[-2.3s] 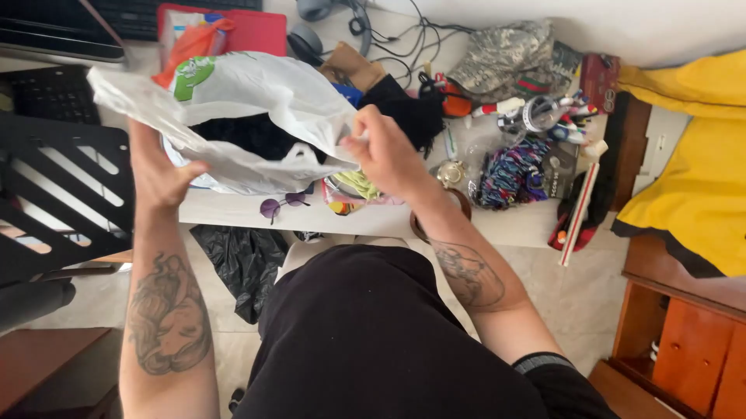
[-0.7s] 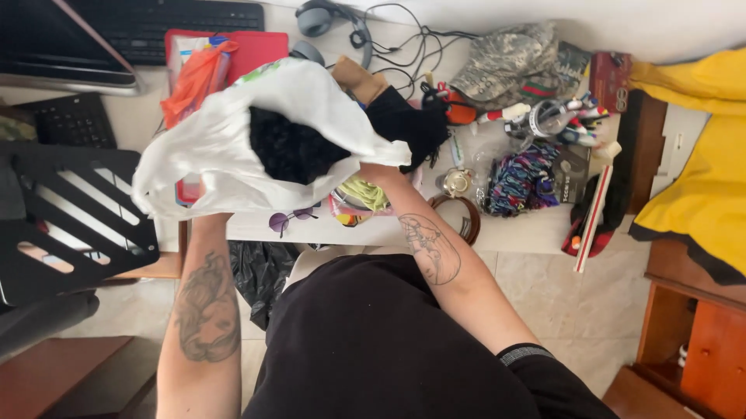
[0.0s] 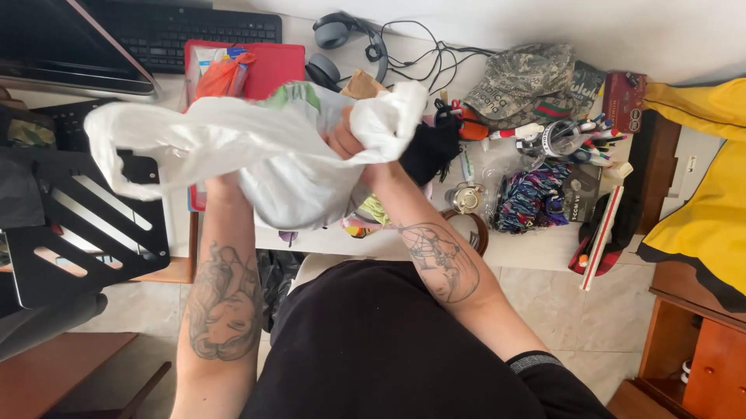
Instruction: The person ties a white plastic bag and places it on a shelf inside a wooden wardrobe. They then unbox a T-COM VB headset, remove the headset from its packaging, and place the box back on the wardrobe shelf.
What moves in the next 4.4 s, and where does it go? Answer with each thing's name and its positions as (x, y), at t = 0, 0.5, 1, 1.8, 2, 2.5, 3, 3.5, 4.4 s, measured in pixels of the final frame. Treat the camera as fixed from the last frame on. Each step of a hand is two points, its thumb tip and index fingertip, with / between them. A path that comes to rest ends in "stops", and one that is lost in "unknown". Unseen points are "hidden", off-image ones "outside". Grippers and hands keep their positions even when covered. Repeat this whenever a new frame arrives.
white plastic bag: (291, 157) (321, 189) (361, 219) (390, 345) (386, 408) outside outside outside outside
left hand: (306, 140)/(260, 81) (322, 209)/(283, 137) (273, 202)/(272, 200) outside/(463, 412) (420, 395)/(426, 373) outside outside outside outside
right hand: (324, 144)/(324, 133) (353, 182)/(345, 156) (414, 191)/(403, 190) (404, 306)/(396, 306) (424, 351)/(409, 368) outside outside outside outside

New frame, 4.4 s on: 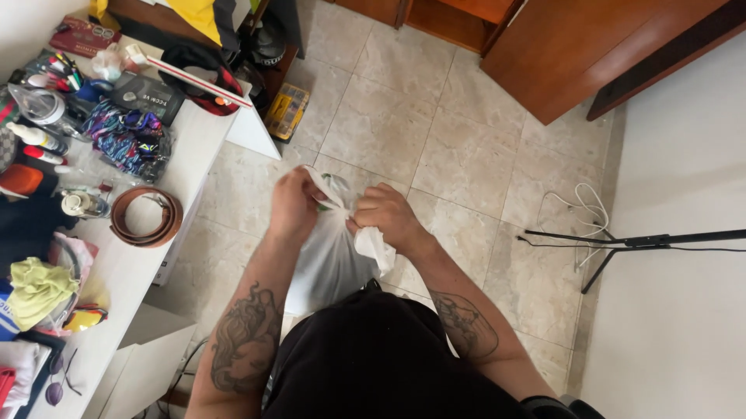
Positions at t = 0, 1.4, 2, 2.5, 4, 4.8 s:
white plastic bag: (330, 250) (295, 270) (301, 277) (300, 270) (423, 121) outside
left hand: (307, 172)/(315, 181) (287, 227)/(294, 220) (296, 258)/(307, 250) (307, 247)/(304, 247) (437, 138)/(458, 90) outside
right hand: (347, 214)/(374, 231) (312, 252)/(310, 249) (318, 267)/(317, 268) (316, 258)/(315, 249) (431, 106)/(424, 117) outside

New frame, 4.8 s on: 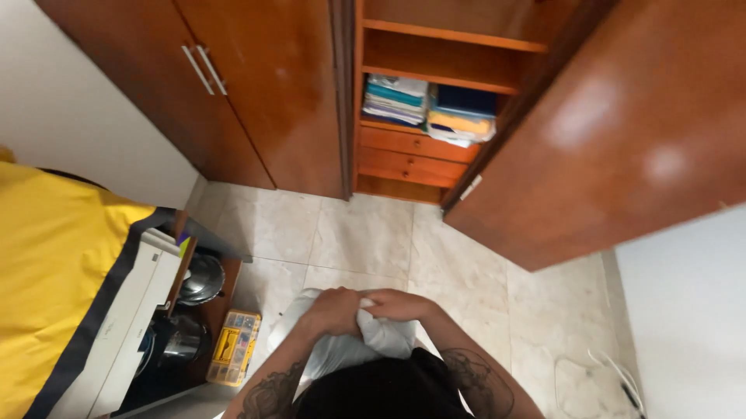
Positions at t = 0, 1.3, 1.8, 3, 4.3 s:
white plastic bag: (347, 338) (163, 147) (151, 150) (167, 158) (116, 144)
right wooden wardrobe door: (277, 93) outside outside outside outside
left wooden wardrobe door: (163, 81) (163, 81) (163, 81) (163, 81) (78, 35)
left hand: (368, 338)/(361, 314) (155, 162)/(140, 162) (147, 167)/(128, 164) (159, 172)/(137, 162) (105, 171)/(86, 165)
right hand: (358, 308)/(354, 304) (216, 84)/(220, 59) (207, 100)/(210, 100) (391, 136)/(399, 130) (113, 83)/(118, 62)

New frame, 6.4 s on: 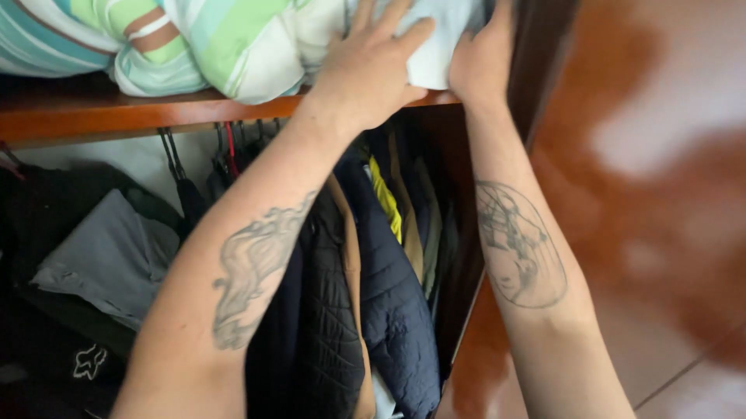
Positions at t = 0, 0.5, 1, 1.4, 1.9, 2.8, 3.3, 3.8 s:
white plastic bag: (434, 41) (408, 39) (394, 45) (403, 19) stops
green, teal and white striped blanket: (175, 41) (175, 41) (105, 73) (127, 46) outside outside outside outside
left hand: (424, 93)/(431, 21) (351, 82)/(354, 23) (78, 91)/(1, 75) (112, 50)/outside outside (13, 19)/outside (5, 30)/outside (35, 99)/(47, 52)
right hand: (476, 35)/outside (379, 62)/(396, 10) (372, 62)/(391, 14) (194, 59)/outside (144, 29)/outside (253, 104)/(278, 58) (294, 152)/(271, 90) (300, 158)/(273, 97)

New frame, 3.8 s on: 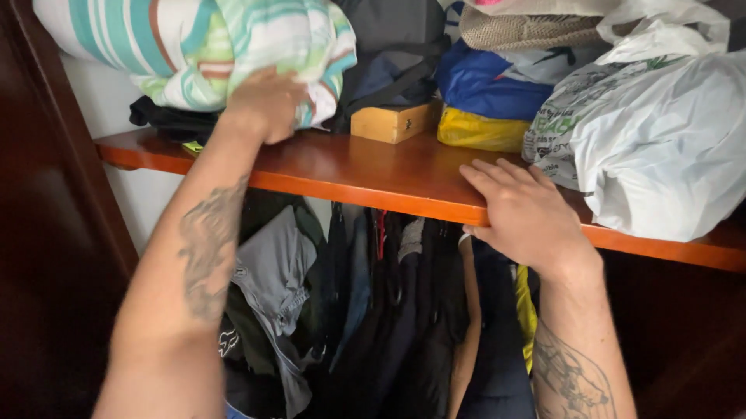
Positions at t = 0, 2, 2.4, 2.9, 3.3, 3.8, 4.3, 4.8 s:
white plastic bag: (647, 140) (670, 138) (664, 171) (664, 171) hidden hidden hidden hidden
left wooden wardrobe door: (41, 268) (41, 268) (41, 268) (41, 268) (41, 268) outside (196, 339) outside
green, teal and white striped blanket: (204, 52) (261, 112) (261, 112) hidden hidden hidden hidden hidden
right hand: (469, 228)/(464, 165) (581, 163)/(646, 97) (610, 231)/(697, 172) (552, 195)/(581, 180) unknown

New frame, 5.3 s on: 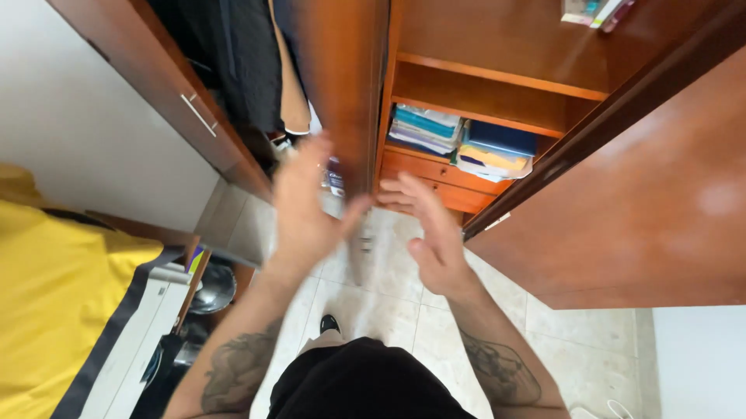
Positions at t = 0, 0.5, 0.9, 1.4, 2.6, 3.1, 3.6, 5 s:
right wooden wardrobe door: (344, 105) (261, 121) (261, 84) (298, 52) (310, 164) stops
left hand: (367, 197)/(325, 148) (141, 92)/(89, 63) (126, 28)/(84, 1) (233, 19)/outside (438, 289)/(433, 256) (443, 414)/(417, 388) outside outside
right hand: (409, 237)/(409, 173) (429, 199)/(428, 179) (391, 165)/(400, 146) (378, 157)/(396, 141) (500, 246)/(509, 213) (460, 321)/(446, 289) outside outside

